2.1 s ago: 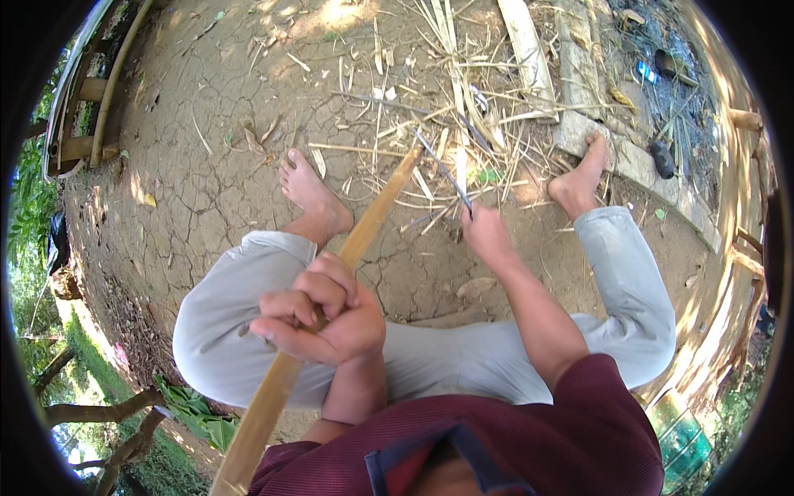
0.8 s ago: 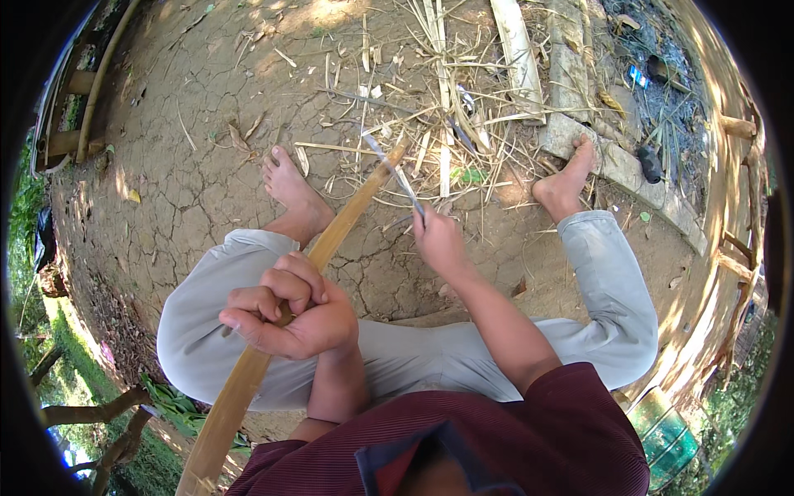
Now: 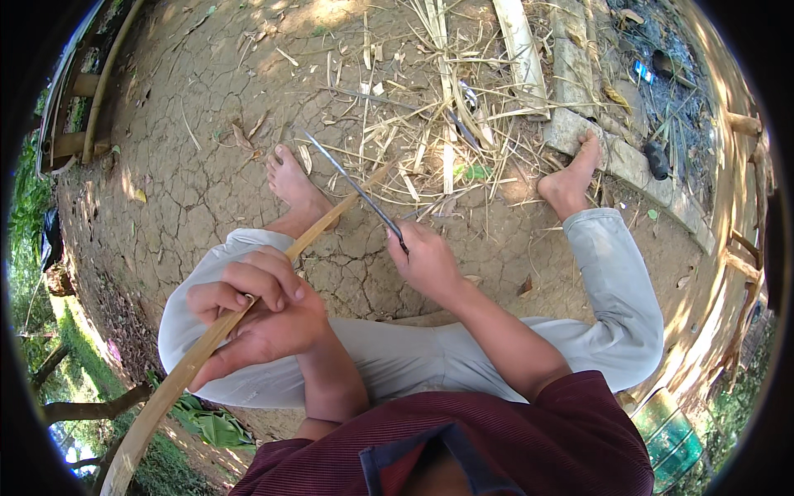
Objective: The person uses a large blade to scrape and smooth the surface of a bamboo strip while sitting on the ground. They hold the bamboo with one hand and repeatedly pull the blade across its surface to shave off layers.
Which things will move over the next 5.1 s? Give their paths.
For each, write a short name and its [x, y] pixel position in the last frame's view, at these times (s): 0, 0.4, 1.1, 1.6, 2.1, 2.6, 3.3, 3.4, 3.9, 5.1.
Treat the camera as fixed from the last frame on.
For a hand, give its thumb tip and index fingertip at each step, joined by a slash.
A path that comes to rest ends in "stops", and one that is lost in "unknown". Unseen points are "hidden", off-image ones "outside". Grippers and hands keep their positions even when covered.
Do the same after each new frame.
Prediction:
long flat bamboo strip: [290, 254] [301, 244] [296, 243] [300, 245] [303, 235] [317, 228] [304, 232] stops
machete with reddish handle: [372, 203] [394, 196] [387, 202] [414, 189] [422, 163] [415, 167] [427, 180] [421, 172] [419, 175] [431, 185]
left hand: [193, 389]/[239, 303] [193, 398]/[241, 305] [192, 396]/[243, 305] [201, 402]/[251, 306] [214, 419]/[262, 309] [227, 414]/[278, 300] [203, 409]/[258, 302] [204, 407]/[257, 302] [208, 403]/[252, 303] [207, 391]/[259, 299]
right hand: [392, 233]/[399, 232] [409, 223]/[421, 228] [409, 224]/[420, 226] [424, 217]/[431, 217] [427, 200]/[434, 203] [419, 201]/[428, 191] [433, 204]/[443, 209] [434, 205]/[444, 212] [434, 208]/[444, 213] [440, 210]/[452, 216]

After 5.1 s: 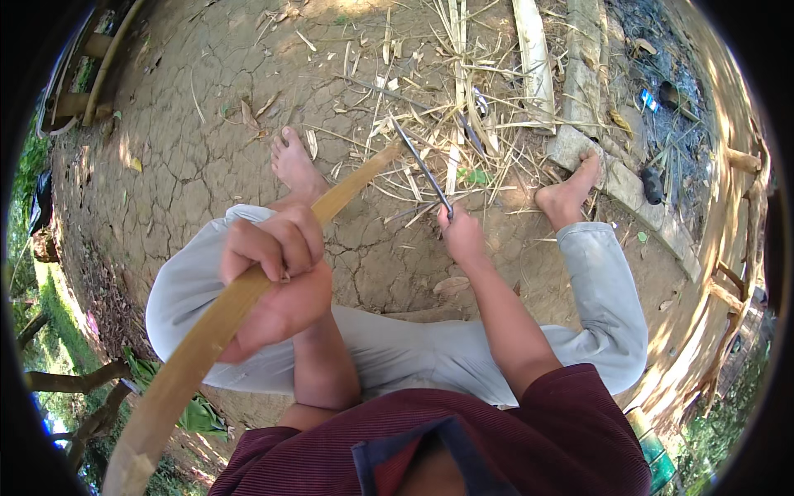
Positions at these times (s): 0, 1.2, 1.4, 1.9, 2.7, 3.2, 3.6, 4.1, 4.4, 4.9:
long flat bamboo strip: [321, 212] [253, 248] [241, 252] [297, 210] [312, 215] [323, 209] [319, 215] [324, 213] [311, 201] [301, 198]
machete with reddish handle: [433, 184] [443, 175] [405, 180] [385, 189] [405, 180] [387, 186] [407, 175] [408, 178] [426, 168] [421, 161]
left hand: [201, 366]/[268, 271] [182, 342]/[250, 251] [178, 335]/[248, 248] [193, 335]/[249, 266] [217, 321]/[265, 259] [222, 328]/[265, 263] [224, 337]/[271, 275] [216, 328]/[265, 267] [195, 305]/[247, 252] [187, 299]/[242, 250]
right hand: [439, 208]/[449, 215] [445, 198]/[452, 213] [409, 210]/[418, 218] [400, 226]/[414, 230] [408, 214]/[421, 220] [392, 221]/[406, 224] [409, 207]/[422, 211] [402, 211]/[420, 218] [427, 191]/[440, 195] [424, 185]/[435, 191]

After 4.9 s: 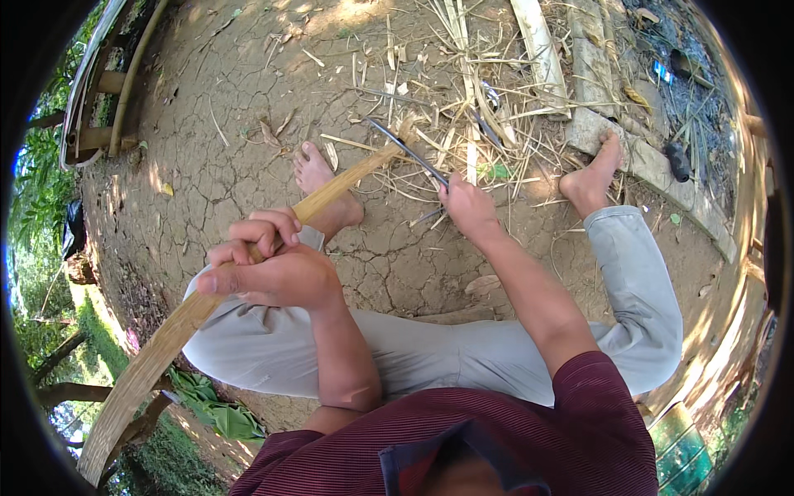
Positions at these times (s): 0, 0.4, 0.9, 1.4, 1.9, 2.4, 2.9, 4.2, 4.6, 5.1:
long flat bamboo strip: [301, 212] [306, 222] [299, 224] [279, 230] [183, 234] [218, 133] outside outside outside outside
machete with reddish handle: [424, 164] [409, 174] [420, 176] [444, 179] [453, 200] [468, 332] [468, 332] [467, 187] [446, 161] [469, 154]
left hand: [204, 306]/[255, 263] [208, 315]/[255, 272] [206, 312]/[254, 269] [179, 306]/[230, 271] [79, 213]/[113, 214] [135, 130]/[152, 112] [465, 353]/[437, 316] outside outside outside
right hand: [442, 187]/[453, 192] [433, 203]/[446, 203] [446, 200]/[458, 198] [452, 197]/[460, 213] [470, 204]/[483, 202] [415, 267]/[417, 264] [489, 241]/[472, 190] [461, 217]/[480, 205] [468, 198]/[482, 185] [453, 138]/[449, 147]

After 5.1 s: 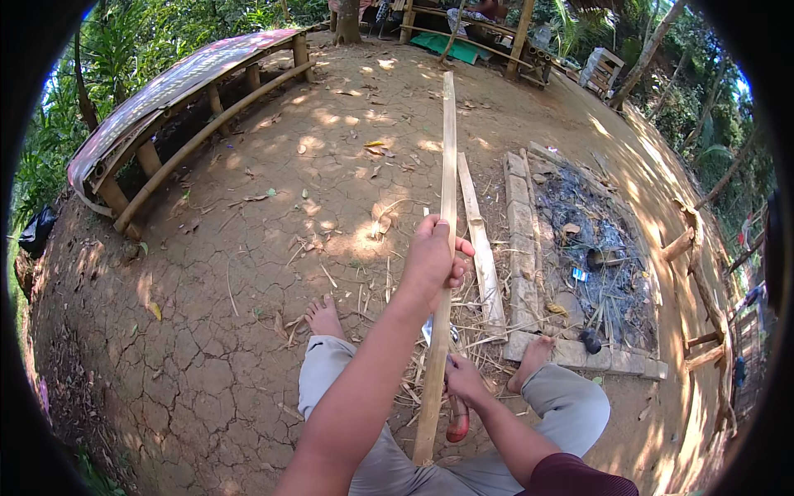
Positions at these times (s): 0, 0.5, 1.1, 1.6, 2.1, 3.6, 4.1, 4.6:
long flat bamboo strip: [447, 267] [489, 261] [499, 304] [511, 264] [509, 261] [530, 305] [520, 311] [514, 315]
machete with reddish handle: [452, 372] [518, 246] [513, 280] [512, 282] [510, 287] [583, 232] [584, 226] [596, 243]
left hand: [444, 224]/[453, 226] [490, 250]/[498, 257] [500, 273]/[513, 292] [502, 276]/[510, 297] [500, 274]/[506, 294] [519, 310]/[520, 334] [505, 322]/[506, 342] [486, 337]/[486, 360]
right hand: [441, 362]/[437, 367] [524, 275]/[527, 274] [516, 295]/[535, 276] [515, 301]/[536, 282] [512, 303]/[532, 292] [581, 248]/[594, 258] [577, 247]/[587, 262] [593, 248]/[588, 268]

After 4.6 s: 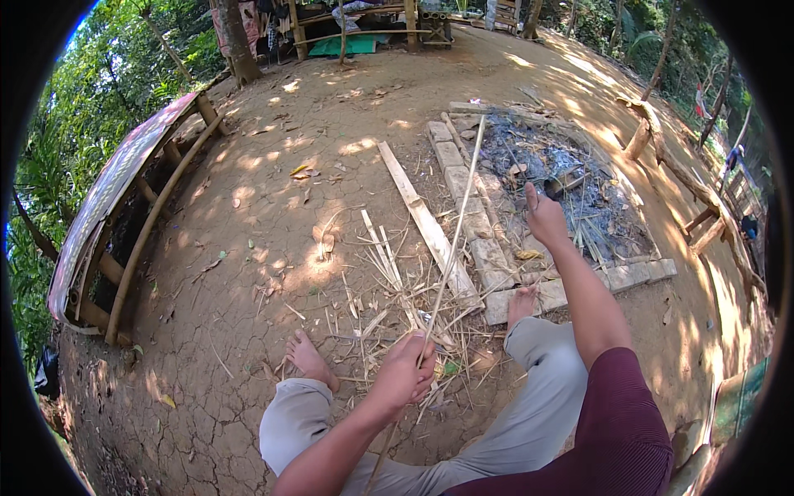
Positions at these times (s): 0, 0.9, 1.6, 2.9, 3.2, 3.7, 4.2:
long flat bamboo strip: [440, 295] [438, 273] [452, 271] [416, 328] [430, 329] [415, 302] [409, 292]
machete with reddish handle: [525, 180] [437, 243] [475, 196] [427, 296] [447, 255] [503, 192] [429, 226]
left hand: [418, 328]/[427, 351] [444, 285]/[444, 313] [448, 288]/[445, 313] [426, 335]/[429, 363] [433, 349]/[433, 378] [413, 316]/[430, 328] [409, 297]/[424, 317]
right hand: [524, 186]/[531, 208] [446, 269]/[478, 244] [481, 210]/[508, 206] [436, 307]/[463, 277] [459, 263]/[480, 251] [509, 195]/[509, 230] [437, 245]/[464, 231]

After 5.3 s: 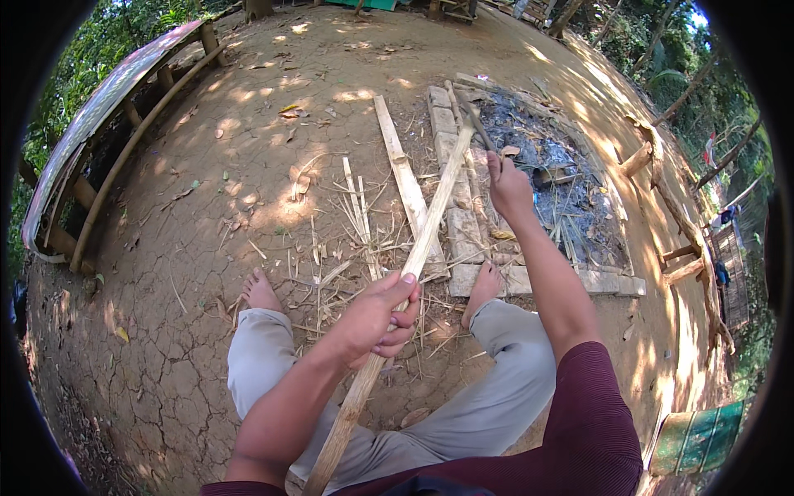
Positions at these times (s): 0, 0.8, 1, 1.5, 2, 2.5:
long flat bamboo strip: [409, 273] [304, 202] [284, 210] [271, 251] [271, 218] [256, 205]
machete with reddish handle: [486, 143] [393, 220] [386, 237] [410, 236] [386, 291] [382, 290]
left hand: [413, 275]/[416, 297] [292, 182]/[308, 171] [260, 185]/[273, 169] [87, 255]/[127, 206] [249, 120]/[276, 146] [183, 67]/[239, 133]
right hand: [488, 157]/[501, 174] [374, 253]/[396, 244] [361, 268]/[387, 260] [393, 258]/[402, 253] [381, 298]/[391, 304] [376, 296]/[391, 305]

